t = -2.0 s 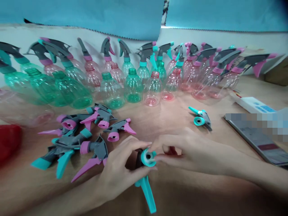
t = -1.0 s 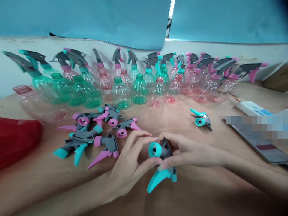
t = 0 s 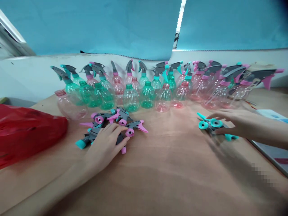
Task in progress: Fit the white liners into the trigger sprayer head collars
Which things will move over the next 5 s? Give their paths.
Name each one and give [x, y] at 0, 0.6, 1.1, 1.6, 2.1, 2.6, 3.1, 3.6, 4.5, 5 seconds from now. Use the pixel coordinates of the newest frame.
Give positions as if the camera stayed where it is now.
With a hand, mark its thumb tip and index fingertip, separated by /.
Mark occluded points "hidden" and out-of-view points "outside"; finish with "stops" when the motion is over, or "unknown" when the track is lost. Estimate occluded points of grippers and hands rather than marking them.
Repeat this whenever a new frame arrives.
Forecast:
pink and grey trigger sprayer head: [134, 127] [141, 142] [145, 157] [145, 154] [140, 154] [142, 160] [143, 162] [143, 163] [142, 165] [144, 167]
white round liner: [130, 133] [143, 142] [146, 156] [145, 155] [142, 152] [144, 159] [145, 162] [144, 162] [144, 164] [146, 167]
left hand: [128, 136]/[128, 131] [141, 139]/[139, 143] [148, 164]/[149, 146] [148, 166]/[149, 145] [147, 160]/[146, 143] [146, 165]/[147, 153] [146, 166]/[150, 154] [148, 165]/[146, 161] [147, 168]/[148, 154] [149, 171]/[148, 161]
right hand: [214, 128]/[207, 122] [140, 150]/[140, 139] [149, 157]/[143, 156] [145, 155]/[142, 149] [145, 155]/[140, 146] [154, 163]/[142, 163] [155, 167]/[142, 168] [151, 163]/[145, 161] [153, 175]/[143, 166] [148, 184]/[153, 165]

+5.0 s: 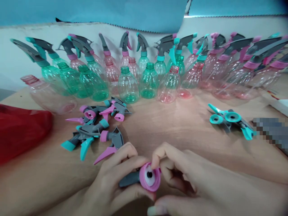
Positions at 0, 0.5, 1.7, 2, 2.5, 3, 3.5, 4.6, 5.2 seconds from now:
pink and grey trigger sprayer head: [146, 178] [143, 171] [149, 181] [148, 180] [148, 181] [149, 185] [151, 196] [150, 187] [151, 188]
white round liner: [150, 176] [147, 169] [153, 179] [152, 178] [152, 181] [153, 187] [156, 201] [152, 188] [154, 190]
left hand: [155, 193]/[153, 173] [154, 189]/[153, 159] [155, 189]/[154, 170] [154, 191]/[152, 173] [155, 194]/[156, 173] [158, 203]/[160, 177] [161, 210]/[163, 190] [159, 200]/[159, 177] [160, 205]/[158, 180]
right hand: [156, 215]/[160, 184] [156, 215]/[141, 172] outside/[159, 179] outside/[155, 179] [153, 208]/[152, 182] [159, 198]/[154, 200] [163, 208]/[159, 206] [157, 205]/[160, 196] [157, 199]/[155, 207]

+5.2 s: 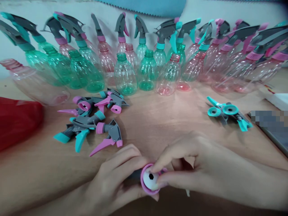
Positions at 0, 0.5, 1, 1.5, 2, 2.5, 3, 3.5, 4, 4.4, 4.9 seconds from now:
pink and grey trigger sprayer head: [148, 178] [150, 182] [150, 181] [152, 184] [152, 192] [159, 195] [180, 179] [230, 99] [208, 112] [200, 105] [200, 105]
pink and grey trigger sprayer head: [111, 132] [111, 132] [111, 132] [111, 132] [111, 132] [111, 132] [111, 132] [111, 132] [121, 136] [160, 149] [167, 176]
white round liner: [151, 179] [152, 185] [151, 184] [152, 186] [154, 195] [162, 203] [190, 187] [235, 99] hidden hidden hidden
white round liner: hidden hidden hidden hidden hidden hidden hidden hidden hidden [158, 151] [176, 167]
left hand: [157, 193]/[155, 169] [159, 199]/[159, 172] [157, 198]/[158, 172] [159, 200]/[158, 173] [161, 207]/[161, 177] [167, 211]/[170, 196] [181, 193]/[176, 182] [98, 132]/[107, 124] [112, 140]/[114, 131] [161, 162]/[158, 144] [200, 191]/[171, 153]
right hand: [154, 187]/[152, 195] [164, 193]/[150, 203] [165, 188]/[154, 205] [162, 189]/[167, 197] [171, 194]/[168, 202] outside/[173, 208] [198, 215]/[181, 193] [229, 106]/[220, 100] [209, 123]/[204, 116] [179, 183]/[173, 153] [182, 212]/[178, 173]

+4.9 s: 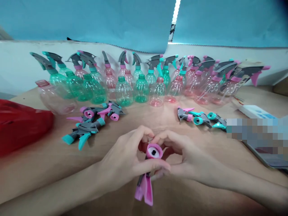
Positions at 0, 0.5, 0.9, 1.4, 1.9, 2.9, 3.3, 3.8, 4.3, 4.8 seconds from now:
pink and grey trigger sprayer head: [149, 163] [146, 156] [142, 151] [139, 148] [141, 153] [140, 150] [140, 147] [142, 147] [143, 152] [142, 152]
white round liner: [154, 152] [149, 147] [144, 144] [142, 141] [143, 146] [144, 143] [144, 140] [145, 140] [147, 145] [147, 145]
left hand: [170, 168]/[153, 145] [147, 146]/[147, 129] [144, 149]/[146, 142] [144, 148]/[143, 142] [144, 153]/[142, 145] [144, 153]/[141, 144] [144, 150]/[140, 142] [146, 151]/[143, 142] [147, 158]/[143, 146] [148, 155]/[143, 144]
right hand: [154, 179]/[154, 155] [149, 155]/[142, 147] [149, 150]/[143, 138] [150, 163]/[145, 159] [150, 155]/[141, 145] [154, 151]/[145, 158] [152, 147]/[139, 140] [153, 148]/[147, 143] [150, 146]/[148, 149] [150, 146]/[148, 150]

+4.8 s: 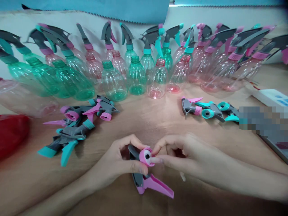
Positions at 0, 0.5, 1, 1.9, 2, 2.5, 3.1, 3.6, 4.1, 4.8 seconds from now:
pink and grey trigger sprayer head: [142, 167] [142, 165] [142, 166] [146, 169] [146, 169] [145, 172] [145, 175] [148, 179] [147, 175] [143, 188]
white round liner: [148, 157] [147, 154] [147, 156] [150, 161] [149, 162] [150, 165] [152, 169] [162, 174] [163, 169] [161, 169]
left hand: [150, 173]/[143, 155] [152, 170]/[142, 155] [152, 172]/[144, 155] [148, 177]/[147, 158] [149, 179]/[148, 157] [149, 184]/[149, 161] [152, 183]/[150, 164] [156, 187]/[155, 168] [153, 181]/[156, 161] [150, 211]/[155, 184]
right hand: [153, 162]/[150, 163] [165, 182]/[147, 186] [155, 155]/[146, 158] [163, 167]/[147, 175] [163, 167]/[146, 178] [158, 165]/[148, 172] [156, 183]/[148, 180] [162, 181]/[159, 185] [166, 192]/[165, 181] [167, 171]/[163, 172]

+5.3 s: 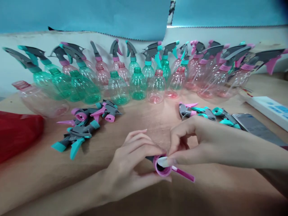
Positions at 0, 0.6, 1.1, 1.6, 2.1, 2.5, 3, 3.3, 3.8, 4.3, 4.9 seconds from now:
pink and grey trigger sprayer head: [161, 164] [156, 155] [152, 151] [152, 156] [149, 159] [150, 161] [171, 190] [201, 210] [220, 134] [204, 125] [199, 134]
white round liner: [163, 162] [156, 155] [151, 149] [152, 155] [151, 160] [151, 161] [169, 186] [193, 202] [213, 137] [198, 128] [192, 135]
left hand: [172, 182]/[166, 159] [166, 177]/[161, 154] [167, 175]/[161, 154] [166, 177]/[162, 157] [165, 173]/[159, 157] [166, 176]/[161, 157] [175, 194]/[177, 169] [184, 188]/[195, 175] [179, 160]/[185, 147] [134, 148]/[138, 141] [105, 119]/[109, 119]
right hand: [171, 166]/[176, 169] [156, 160]/[169, 153] [165, 157]/[166, 167] [170, 157]/[164, 168] [166, 168]/[166, 177] [170, 167]/[173, 174] [173, 200]/[163, 162] [185, 190]/[174, 174] [212, 133]/[210, 131] [207, 128]/[204, 123] [131, 158]/[125, 150]

